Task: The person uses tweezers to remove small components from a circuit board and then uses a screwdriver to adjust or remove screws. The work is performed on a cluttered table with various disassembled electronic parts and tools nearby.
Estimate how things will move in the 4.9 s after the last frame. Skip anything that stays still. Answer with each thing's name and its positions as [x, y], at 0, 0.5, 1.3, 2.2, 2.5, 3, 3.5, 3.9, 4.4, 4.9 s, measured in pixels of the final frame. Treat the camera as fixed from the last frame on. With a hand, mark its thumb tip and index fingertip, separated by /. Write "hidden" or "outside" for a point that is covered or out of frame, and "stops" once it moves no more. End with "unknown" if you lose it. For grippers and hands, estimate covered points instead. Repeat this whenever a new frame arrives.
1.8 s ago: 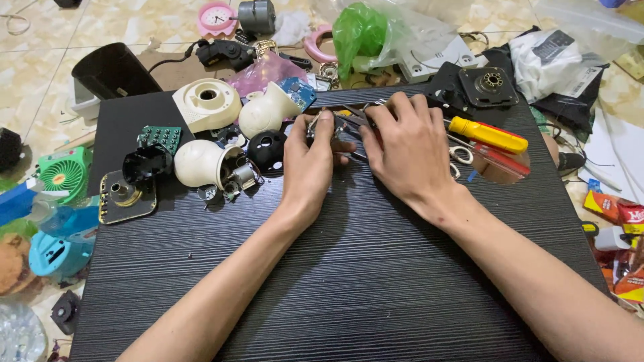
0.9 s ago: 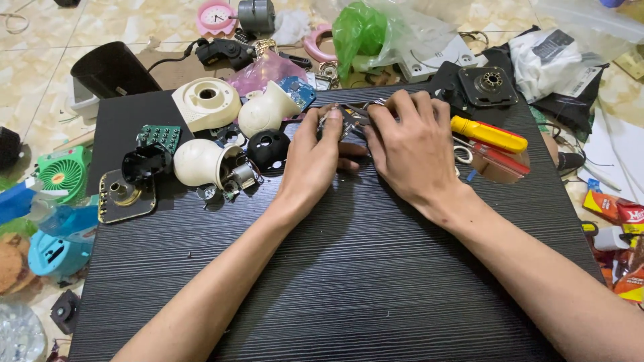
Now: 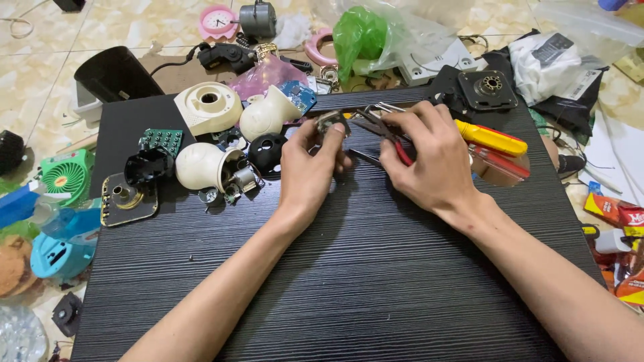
small dark circuit board: [332, 124] [334, 124] [334, 129] [335, 130] [336, 133] [343, 137] [337, 125] stops
red-handled needle-nose pliers: [384, 132] [371, 132] [369, 137] [369, 134] [369, 138] [376, 143] [379, 132] [377, 131] [366, 135] [368, 133]
left hand: [341, 125]/[343, 134] [337, 131]/[346, 127] [338, 134]/[352, 138] [345, 136]/[351, 126] [345, 140]/[355, 129] [352, 148]/[360, 138] [349, 128]/[358, 127] [349, 130]/[356, 120] [341, 128]/[346, 120] [342, 131]/[348, 125]
right hand: [385, 142]/[383, 121] [378, 143]/[371, 122] [376, 145]/[371, 137] [375, 145]/[369, 132] [375, 146]/[368, 137] [382, 151]/[376, 144] [385, 141]/[381, 127] [383, 143]/[376, 131] [368, 147]/[367, 135] [372, 143]/[372, 130]

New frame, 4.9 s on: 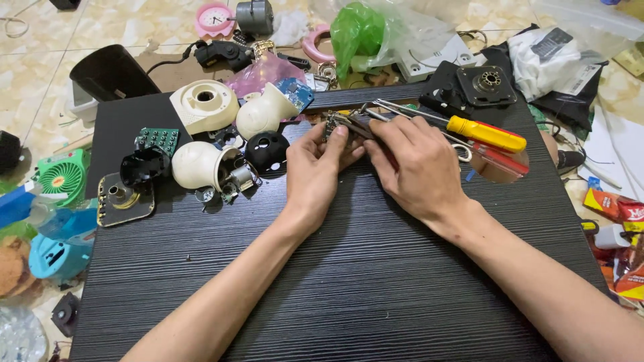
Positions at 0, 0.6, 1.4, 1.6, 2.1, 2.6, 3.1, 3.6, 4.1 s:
left hand: [339, 129]/[344, 123] [342, 130]/[346, 125] [345, 132]/[351, 122] [344, 131]/[347, 122] [343, 128]/[339, 122] [345, 128]/[351, 118] [350, 131]/[344, 120] [352, 128]/[346, 119] [347, 129]/[351, 117]
right hand: [368, 142]/[369, 128] [370, 147]/[368, 137] [373, 144]/[370, 129] [371, 144]/[368, 131] [367, 148]/[365, 140] [369, 141]/[374, 128] [372, 145]/[371, 137] [362, 148]/[365, 141] [368, 143]/[373, 131]

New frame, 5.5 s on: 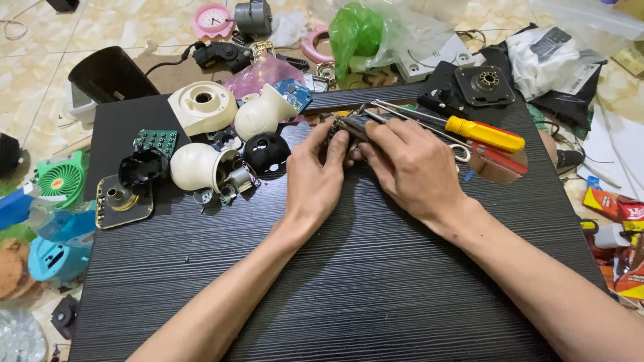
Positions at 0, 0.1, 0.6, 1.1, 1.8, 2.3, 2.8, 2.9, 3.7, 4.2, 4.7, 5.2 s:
red-handled needle-nose pliers: [360, 133] [361, 135] [364, 140] [367, 143] [366, 129] [364, 139] [367, 143] [367, 144] [369, 149] [373, 136] [370, 144] [372, 145]
left hand: [342, 131]/[347, 119] [339, 131]/[346, 122] [346, 137]/[357, 138] [349, 137]/[357, 141] [356, 128]/[362, 129] [350, 133]/[352, 137] [359, 137]/[359, 144] [360, 140]/[364, 147] [367, 146]/[363, 147] [367, 140]/[367, 141] [362, 143]/[364, 145] [361, 143]/[363, 140]
right hand: [364, 146]/[364, 132] [363, 147]/[362, 133] [370, 152]/[366, 145] [377, 153]/[370, 147] [376, 145]/[370, 130] [368, 151]/[367, 147] [372, 152]/[369, 148] [372, 155]/[368, 147] [374, 158]/[366, 146] [380, 149]/[374, 129] [374, 148]/[366, 139] [375, 153]/[369, 141]

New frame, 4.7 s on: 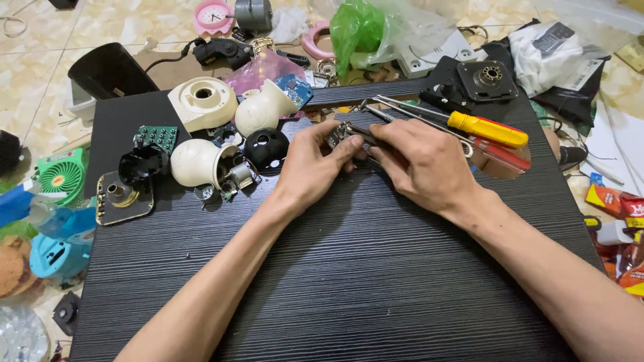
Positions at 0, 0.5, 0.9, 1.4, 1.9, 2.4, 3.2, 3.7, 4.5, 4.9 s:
small dark circuit board: [340, 135] [341, 134] [328, 119] [328, 102] [317, 123] [322, 122] [344, 116] [339, 123] [337, 133] [338, 134]
red-handled needle-nose pliers: [371, 140] [373, 141] [382, 116] [383, 124] [365, 120] [377, 138] [387, 131] [367, 123] [368, 137] [379, 138]
left hand: [363, 139]/[365, 141] [362, 139]/[365, 136] [355, 115]/[346, 125] [329, 103]/[334, 109] [315, 127]/[321, 129] [318, 125]/[331, 132] [346, 121]/[355, 110] [352, 123]/[355, 119] [358, 131]/[364, 131] [364, 139]/[351, 123]
right hand: [375, 144]/[367, 135] [377, 150]/[370, 137] [383, 128]/[385, 112] [384, 138]/[385, 122] [373, 131]/[373, 120] [374, 149]/[372, 128] [386, 141]/[381, 117] [371, 141]/[365, 122] [370, 145]/[367, 138] [381, 144]/[374, 125]

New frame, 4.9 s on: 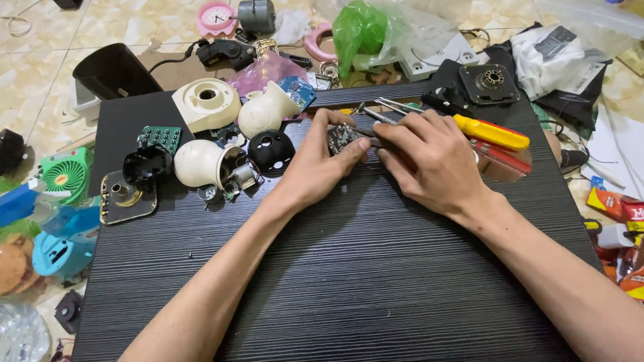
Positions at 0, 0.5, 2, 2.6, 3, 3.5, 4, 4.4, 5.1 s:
small dark circuit board: [341, 138] [344, 137] [346, 145] [346, 136] [349, 141] [347, 135] [347, 139] [335, 126] [317, 140]
red-handled needle-nose pliers: [381, 142] [388, 143] [372, 151] [379, 145] [372, 151] [381, 142] [387, 138] [390, 135] [416, 130]
left hand: [367, 143]/[354, 127] [343, 142]/[349, 124] [348, 115]/[357, 130] [334, 107]/[347, 113] [342, 115]/[354, 123] [335, 111]/[351, 117] [336, 111]/[349, 115] [322, 117]/[327, 107] [298, 132]/[304, 119]
right hand: [383, 148]/[376, 130] [388, 150]/[376, 127] [373, 157]/[368, 143] [377, 151]/[373, 135] [372, 156]/[370, 144] [377, 149]/[374, 130] [374, 160]/[374, 148] [387, 145]/[388, 130] [340, 121]/[328, 116]

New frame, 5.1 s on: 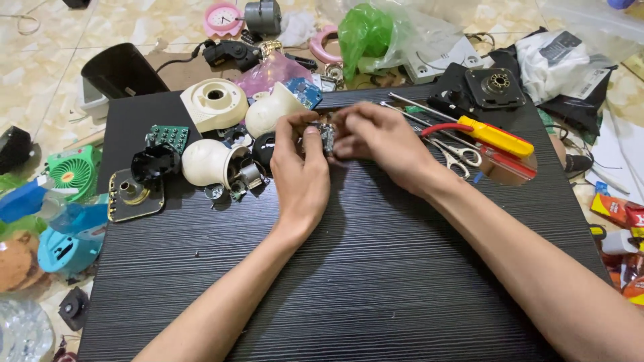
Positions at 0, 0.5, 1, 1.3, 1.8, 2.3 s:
small dark circuit board: [326, 138] [337, 128] [352, 130] [355, 133] [360, 137] [359, 136]
red-handled needle-nose pliers: [421, 132] [421, 132] [418, 146] [416, 146] [407, 147] [395, 106]
left hand: [308, 129]/[314, 117] [339, 134]/[330, 114] [336, 121]/[338, 107] [348, 138]/[355, 124] [349, 156]/[358, 145] [350, 155]/[352, 145]
right hand: [349, 119]/[336, 114] [376, 129]/[368, 119] [412, 142]/[405, 134] [421, 128]/[424, 129] [401, 125]/[406, 125] [394, 114]/[389, 93]

